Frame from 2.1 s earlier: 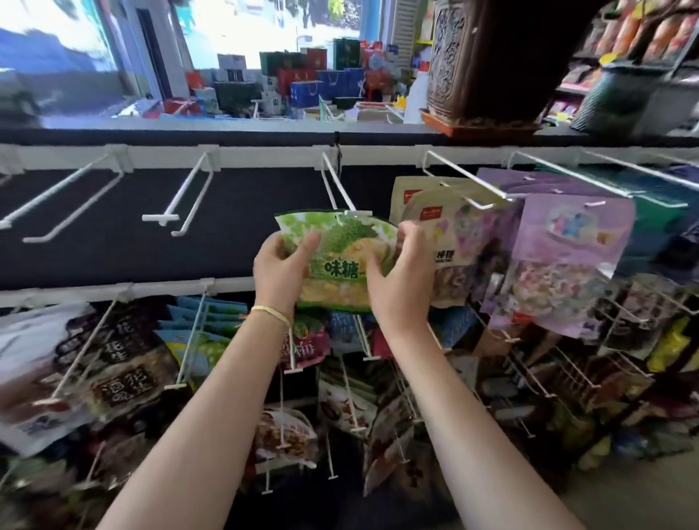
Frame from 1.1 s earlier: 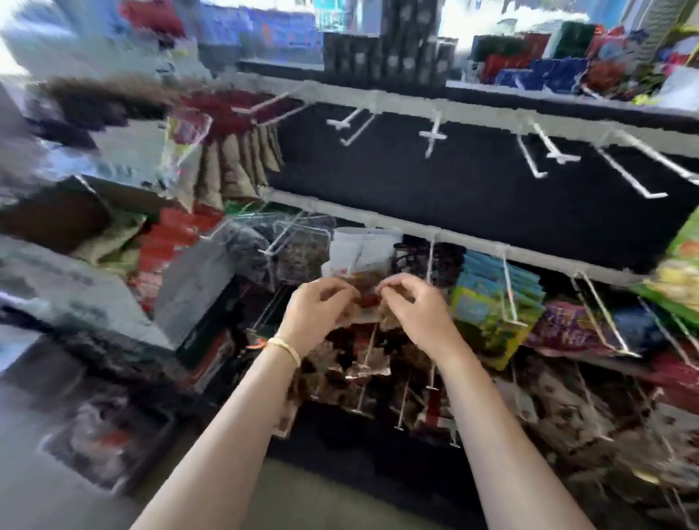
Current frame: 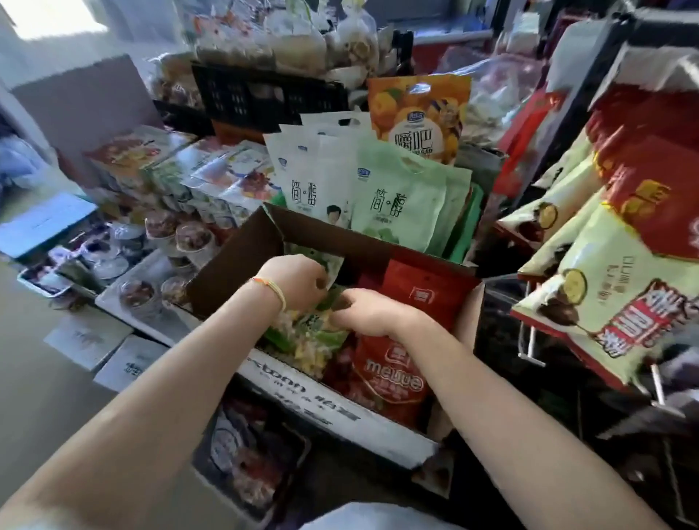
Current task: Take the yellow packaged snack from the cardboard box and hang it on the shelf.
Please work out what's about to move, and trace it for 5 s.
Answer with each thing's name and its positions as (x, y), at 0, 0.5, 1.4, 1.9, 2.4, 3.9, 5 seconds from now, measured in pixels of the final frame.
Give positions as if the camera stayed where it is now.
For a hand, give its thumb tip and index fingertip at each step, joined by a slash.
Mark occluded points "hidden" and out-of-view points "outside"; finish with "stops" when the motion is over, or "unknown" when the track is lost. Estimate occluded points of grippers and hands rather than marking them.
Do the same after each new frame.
green and yellow durian candy bag: (297, 308) (284, 298) (396, 332) hidden hidden hidden hidden
left hand: (331, 287)/(320, 287) (298, 270)/(302, 274) (410, 266)/(410, 273) unknown
right hand: (325, 316)/(330, 313) (307, 286)/(311, 290) (448, 341)/(453, 311) unknown

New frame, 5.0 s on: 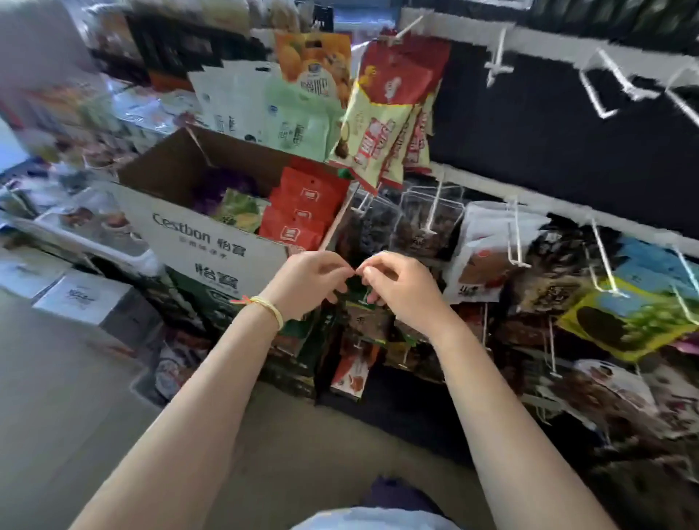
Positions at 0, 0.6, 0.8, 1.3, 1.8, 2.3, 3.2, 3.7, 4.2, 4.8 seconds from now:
green and yellow durian candy bag: (238, 211) (238, 211) (228, 219) (202, 200) (213, 125) (425, 254) outside outside outside outside
left hand: (345, 270)/(350, 277) (228, 183)/(230, 190) (223, 179)/(226, 187) (213, 167)/(223, 150) (208, 89)/(219, 104) (454, 176)/(447, 213) outside outside outside outside
right hand: (367, 267)/(357, 275) (237, 197)/(249, 192) (244, 200)/(259, 198) (220, 171)/(224, 172) (262, 97)/(253, 97) (496, 211)/(513, 213) outside outside outside outside

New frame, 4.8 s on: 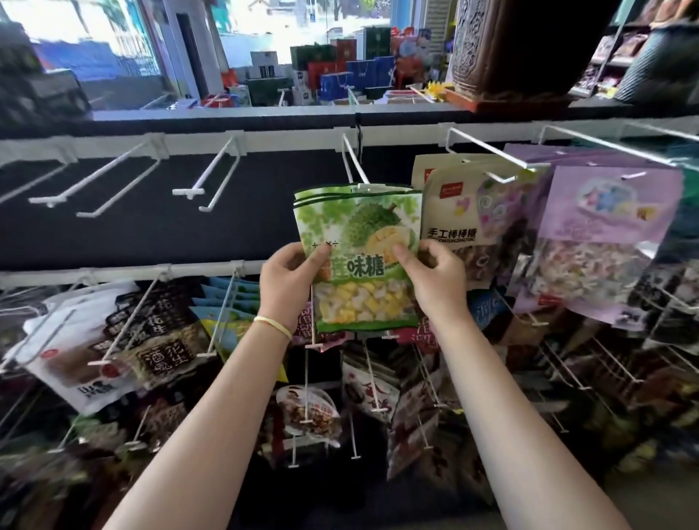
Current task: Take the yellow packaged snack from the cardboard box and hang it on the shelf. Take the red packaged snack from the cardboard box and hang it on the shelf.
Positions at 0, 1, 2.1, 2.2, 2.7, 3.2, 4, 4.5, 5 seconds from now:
green and yellow durian candy bag: (363, 262) (372, 249) stops
left hand: (326, 246)/(324, 262) (6, 440)/(24, 439) outside outside outside outside outside outside (21, 270)/(35, 273)
right hand: (395, 243)/(401, 247) (43, 408)/(42, 428) outside outside outside outside outside outside (42, 280)/(34, 260)

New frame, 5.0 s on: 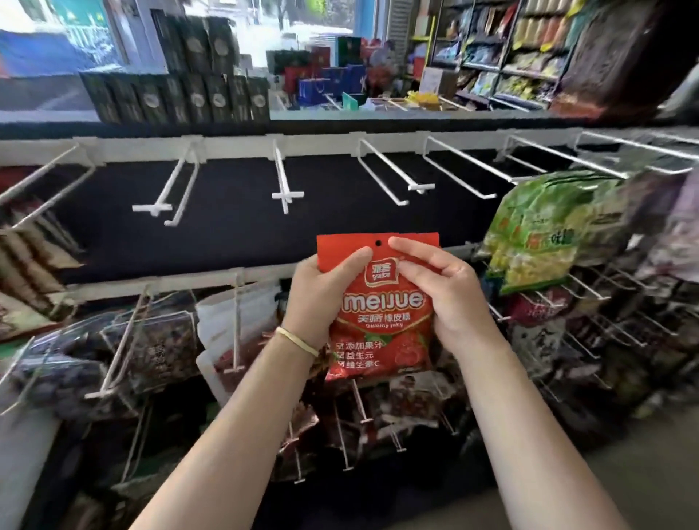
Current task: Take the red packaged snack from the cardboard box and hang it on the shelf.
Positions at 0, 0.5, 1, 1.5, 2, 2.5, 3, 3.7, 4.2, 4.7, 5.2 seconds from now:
red Meijue gummy bag: (379, 306) (489, 256) (500, 245) (474, 238) (458, 230) stops
red Meijue gummy bag: outside outside outside outside outside outside outside outside outside outside (314, 410)
left hand: (369, 254)/(369, 257) (475, 214)/(468, 219) (479, 206)/(469, 210) (455, 229)/(447, 230) (424, 267)/(414, 255) (335, 352)/(341, 357) outside outside outside outside (293, 350)/(295, 350)
right hand: (397, 261)/(390, 244) (505, 214)/(508, 202) (509, 205)/(512, 194) (489, 230)/(485, 222) (485, 263)/(467, 250) (371, 342)/(364, 353) outside outside outside outside (337, 352)/(349, 319)

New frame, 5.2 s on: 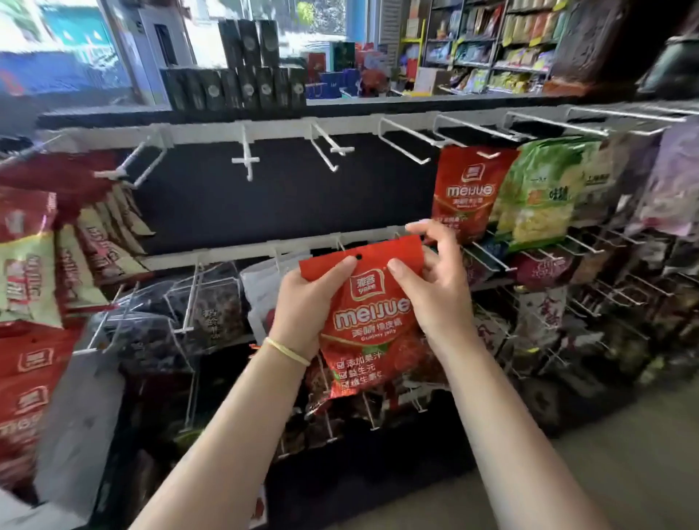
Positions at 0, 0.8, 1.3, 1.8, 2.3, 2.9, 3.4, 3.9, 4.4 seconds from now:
red Meijue gummy bag: (369, 317) (487, 206) (479, 202) (468, 194) stops
red Meijue gummy bag: (16, 407) (16, 407) (16, 407) (16, 407) (16, 407) (16, 407) (16, 407) outside outside
left hand: (355, 263)/(353, 269) (464, 177)/(466, 185) (460, 173)/(461, 179) (418, 208)/(425, 208) (267, 292)/(277, 298) outside outside outside outside
right hand: (391, 259)/(400, 231) (515, 171)/(513, 151) (510, 168)/(507, 149) (492, 193)/(484, 190) (275, 286)/(271, 296) outside (15, 401)/(44, 365) outside outside

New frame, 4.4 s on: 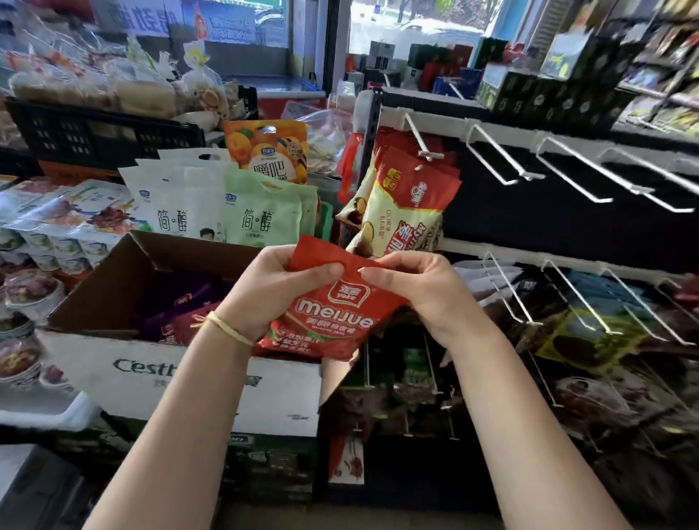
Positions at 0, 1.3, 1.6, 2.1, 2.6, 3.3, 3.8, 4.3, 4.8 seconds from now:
red Meijue gummy bag: (331, 304) outside outside outside outside outside stops
red Meijue gummy bag: (301, 293) (301, 293) (301, 293) (301, 293) (301, 293) (301, 293) (301, 293) (294, 304) (271, 308)
left hand: (338, 270)/(341, 263) outside outside outside outside (489, 359)/(503, 367) (308, 302)/(312, 307) (286, 276)/(279, 278) (245, 280)/(244, 285)
right hand: (364, 273)/(366, 273) outside outside outside outside (531, 366)/(534, 377) (328, 314)/(325, 297) (302, 285)/(317, 281) (290, 293)/(306, 287)

